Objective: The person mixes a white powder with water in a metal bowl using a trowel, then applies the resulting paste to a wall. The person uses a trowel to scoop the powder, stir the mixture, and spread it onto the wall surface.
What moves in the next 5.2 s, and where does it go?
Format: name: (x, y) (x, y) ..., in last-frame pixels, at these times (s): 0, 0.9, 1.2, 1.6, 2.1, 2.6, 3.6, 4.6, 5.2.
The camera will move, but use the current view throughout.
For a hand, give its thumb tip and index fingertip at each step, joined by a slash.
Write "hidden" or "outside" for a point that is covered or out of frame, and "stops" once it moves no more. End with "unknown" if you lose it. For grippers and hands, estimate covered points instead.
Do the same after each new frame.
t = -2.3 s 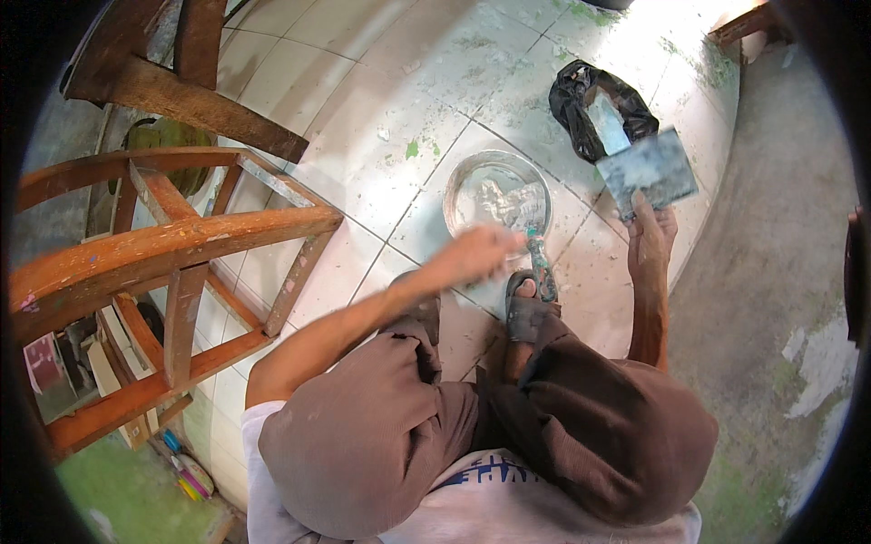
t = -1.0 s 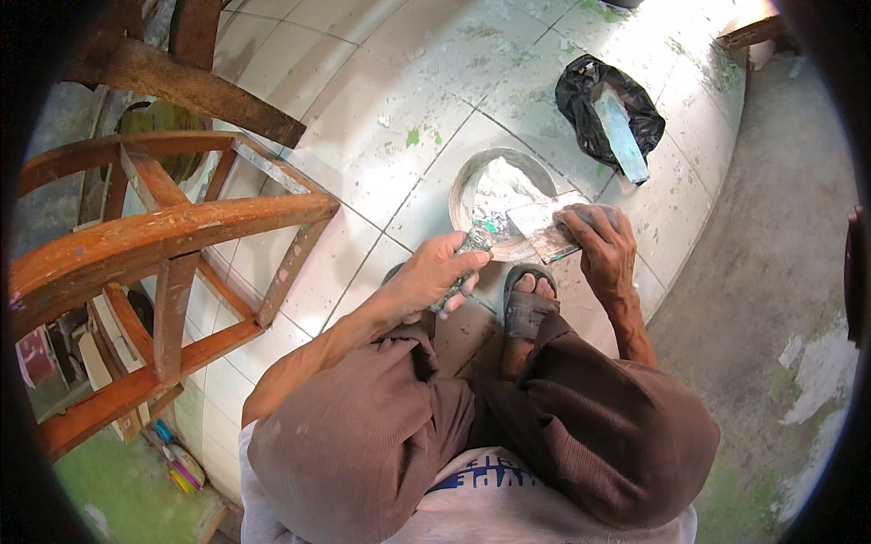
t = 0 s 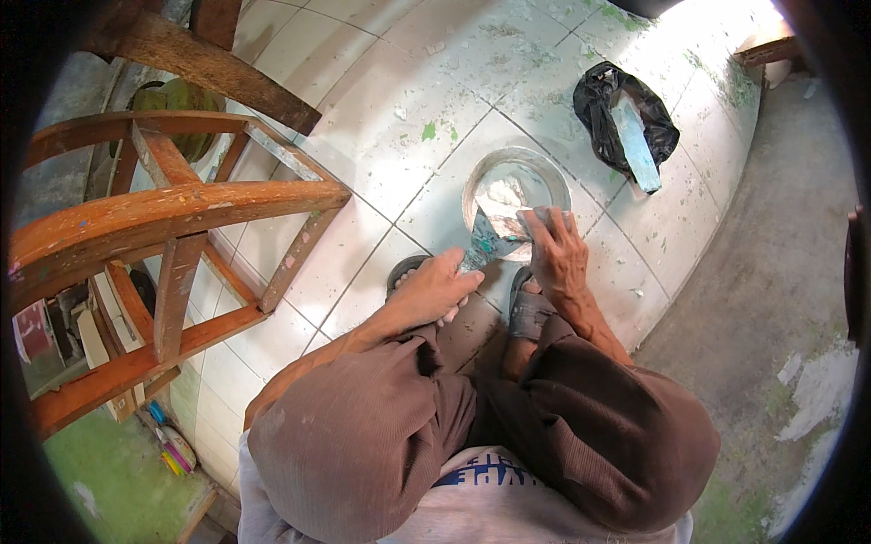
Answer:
putty knife with green patterned handle: (483, 242) (458, 234) (461, 220) (477, 222) (479, 224) (475, 223) (489, 243) (476, 229) (475, 216)
rectangular metal scraper: (514, 220) (528, 197) (565, 194) (561, 201) (565, 200) (549, 224) (553, 170) (509, 212) (539, 229)
left hand: (479, 275)/(463, 283) (453, 277)/(445, 278) (458, 249)/(455, 238) (459, 236)/(476, 243) (454, 235)/(473, 244) (456, 229)/(479, 236) (472, 251)/(482, 265) (470, 241)/(481, 252) (466, 249)/(454, 218)
right hand: (539, 235)/(530, 212) (553, 221)/(546, 201) (567, 212)/(567, 200) (578, 200)/(565, 181) (581, 196)/(568, 180) (576, 229)/(580, 228) (577, 193)/(574, 185) (530, 236)/(528, 231) (558, 250)/(560, 248)

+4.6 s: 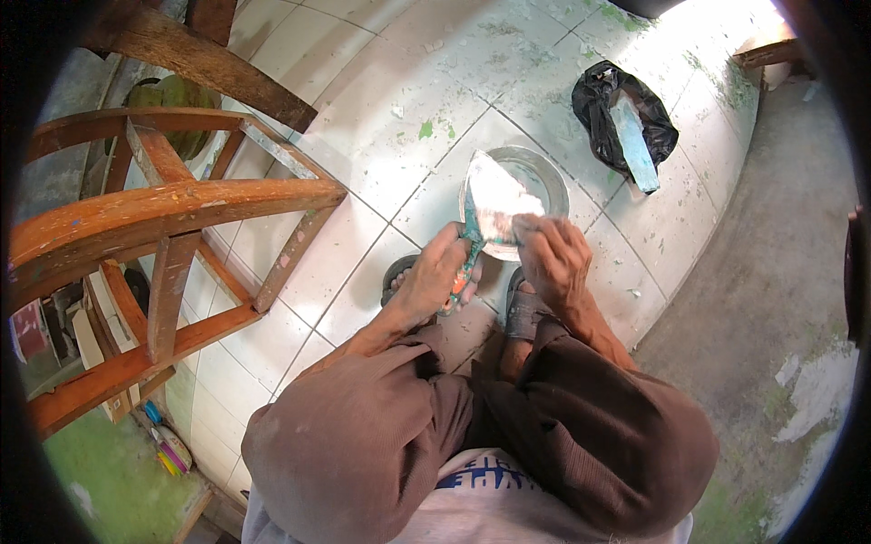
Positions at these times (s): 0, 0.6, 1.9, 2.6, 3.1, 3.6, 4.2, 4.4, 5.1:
putty knife with green patterned handle: (474, 228) (473, 215) (485, 226) (476, 231) (409, 199) (427, 185) (451, 178) (474, 186) (509, 184)
rectangular metal scraper: (508, 211) (537, 229) (546, 195) (532, 222) (553, 211) (574, 203) (552, 196) (541, 189) (559, 236)
left hand: (467, 240)/(479, 251) (464, 248)/(451, 217) (472, 257)/(463, 228) (469, 261)/(460, 234) (414, 234)/(399, 215) (445, 207)/(429, 211) (456, 209)/(435, 177) (486, 230)/(486, 218) (498, 238)/(508, 234)
right hand: (528, 236)/(526, 230) (557, 250)/(559, 248) (564, 187)/(552, 178) (548, 245)/(543, 241) (558, 216)/(559, 206) (585, 211)/(590, 199) (571, 209)/(573, 192) (556, 207)/(555, 189) (559, 197)/(538, 191)

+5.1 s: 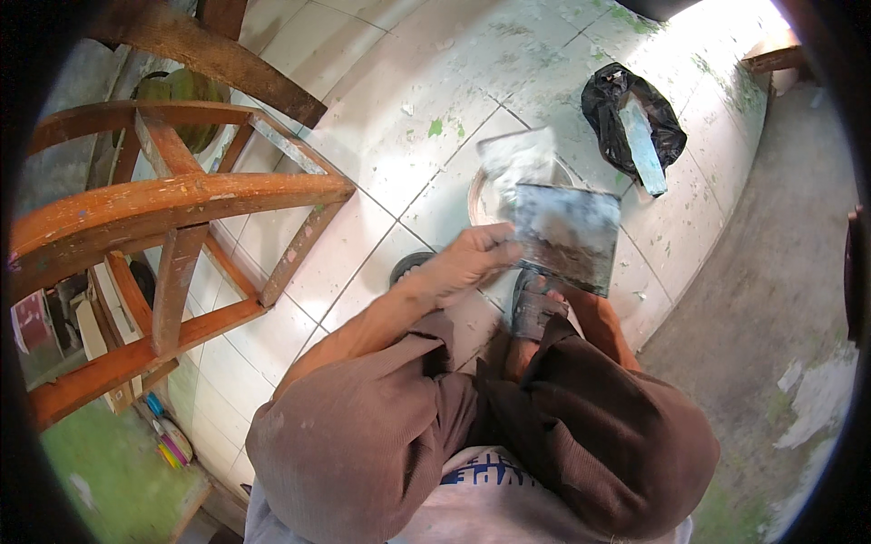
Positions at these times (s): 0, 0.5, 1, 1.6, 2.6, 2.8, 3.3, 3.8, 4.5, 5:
putty knife with green patterned handle: (517, 184) (551, 200) (515, 204) (536, 232) (542, 264) (537, 261) (560, 239) (535, 264) (573, 256) (580, 240)
rectangular metal scraper: (566, 237) (497, 112) (504, 129) (510, 141) (516, 153) (517, 152) (521, 153) (560, 147) stops
round metal bowl: (523, 207) (523, 207) (523, 208) (527, 217) (531, 225) (533, 225) (537, 220) stops
left hand: (505, 238)/(515, 234) (469, 130)/(488, 132) (473, 144)/(493, 145) (478, 150)/(489, 152) (480, 158)/(475, 175) (483, 160)/(478, 176) (484, 155)/(479, 169) (525, 137)/(528, 155) (525, 147)/(528, 156) (523, 147)/(525, 159)
right hand: (566, 197)/(545, 191) (570, 213)/(558, 197) (528, 240)/(529, 233) (557, 238)/(550, 233) (549, 298)/(540, 270) (544, 302)/(541, 279) (587, 258)/(568, 254) (569, 288)/(555, 254) (618, 255)/(599, 242) (619, 247)/(603, 231)

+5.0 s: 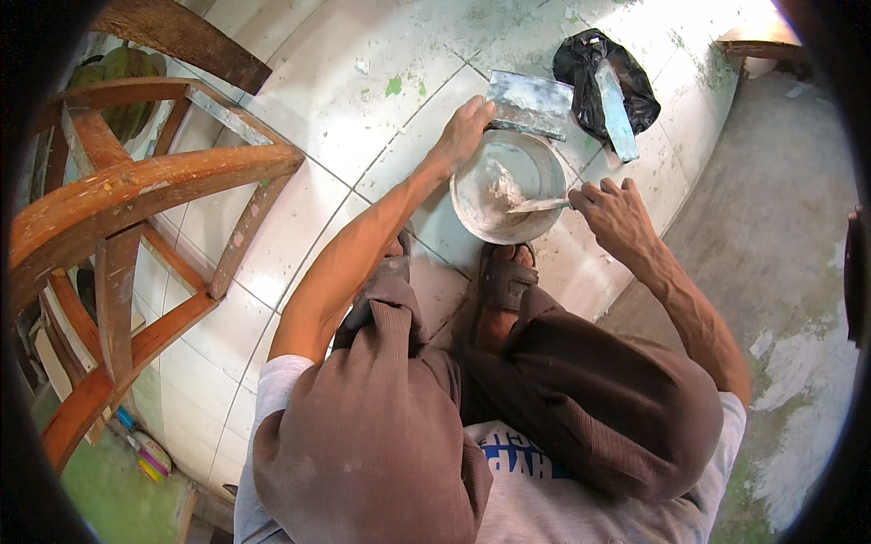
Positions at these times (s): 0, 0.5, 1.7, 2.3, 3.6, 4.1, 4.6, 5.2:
putty knife with green patterned handle: (551, 204) (546, 206) (529, 209) (565, 203) (537, 155) (577, 144) (567, 157) (561, 155)
rectangular metal scraper: (528, 105) (525, 104) (474, 100) (438, 91) (471, 153) (469, 138) (463, 135) (463, 135)
round metal bowl: (509, 185) (507, 184) (493, 187) stops
left hand: (492, 107)/(492, 118) (490, 104)/(491, 119) (437, 120)/(444, 132) (406, 105)/(405, 102) (454, 94)/(462, 84) (438, 95)/(447, 90) (432, 94)/(446, 89) (428, 89)/(444, 84)
right hand: (593, 212)/(576, 195) (575, 235)/(574, 222) (537, 222)/(547, 221) (576, 241)/(577, 220) (568, 168)/(542, 174) (576, 169)/(560, 148) (562, 180)/(567, 143) (563, 179)/(565, 147)

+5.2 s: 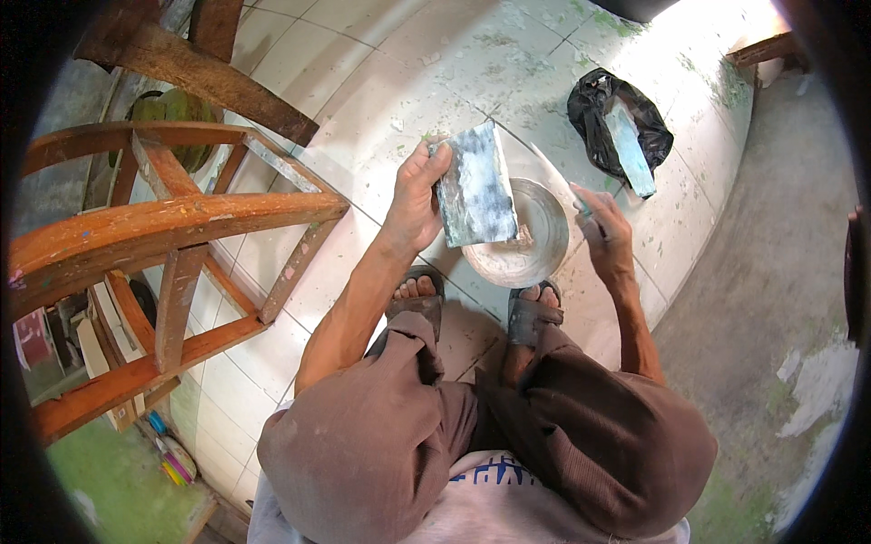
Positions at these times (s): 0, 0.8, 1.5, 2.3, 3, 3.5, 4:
putty knife with green patterned handle: (572, 197) (580, 216) (592, 184) (559, 250) (559, 230) (572, 217) (535, 250)
rectangular metal scraper: (475, 185) (451, 159) (458, 192) (436, 189) (449, 236) (459, 234) (449, 201)
left hand: (442, 147)/(457, 141) (413, 139)/(417, 130) (437, 190)/(435, 184) (405, 191)/(403, 182) (422, 212)/(420, 205) (428, 215)/(429, 209) (423, 230)/(427, 218)
right hand: (576, 220)/(574, 189) (596, 218)/(588, 237) (606, 204)/(593, 198) (569, 272)/(562, 266) (576, 251)/(576, 233) (590, 236)/(593, 219) (539, 271)/(546, 255)

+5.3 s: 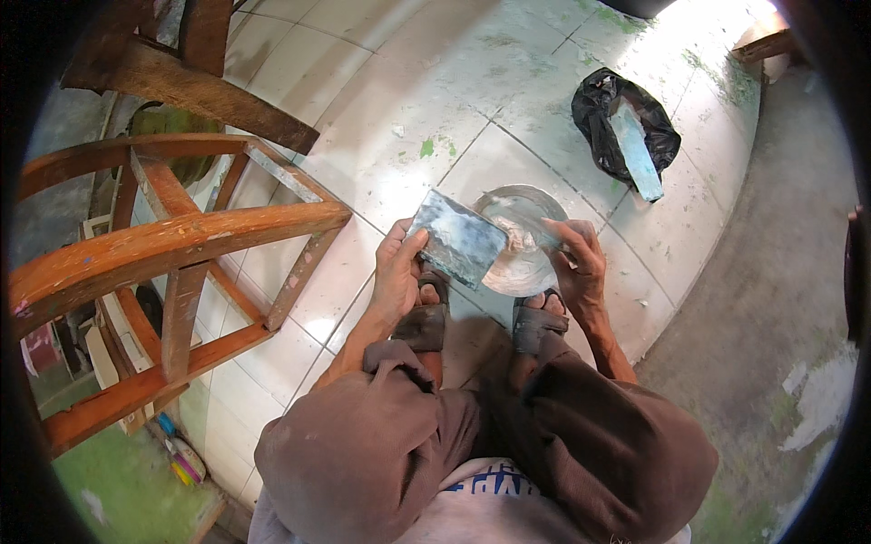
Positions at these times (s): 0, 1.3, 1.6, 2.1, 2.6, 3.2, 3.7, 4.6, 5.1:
putty knife with green patterned handle: (547, 238) (500, 268) (500, 268) (491, 255) (470, 205) (332, 158) hidden hidden hidden
rectangular metal scraper: (456, 239) (488, 239) (487, 238) (482, 220) (458, 158) (342, 63) hidden hidden hidden
round metal bowl: (519, 241) (519, 241) (519, 241) (513, 229) (505, 159) outside hidden hidden hidden
left hand: (422, 231)/(429, 221) (464, 243)/(457, 239) (458, 245)/(450, 237) (471, 260)/(462, 236) (451, 176)/(453, 171) (323, 54)/(366, 92) unknown
right hand: (548, 246)/(547, 222) (566, 256)/(566, 242) (578, 245)/(592, 229) (568, 243)/(564, 221) (579, 188)/(578, 163) (672, 149)/(641, 100) unknown

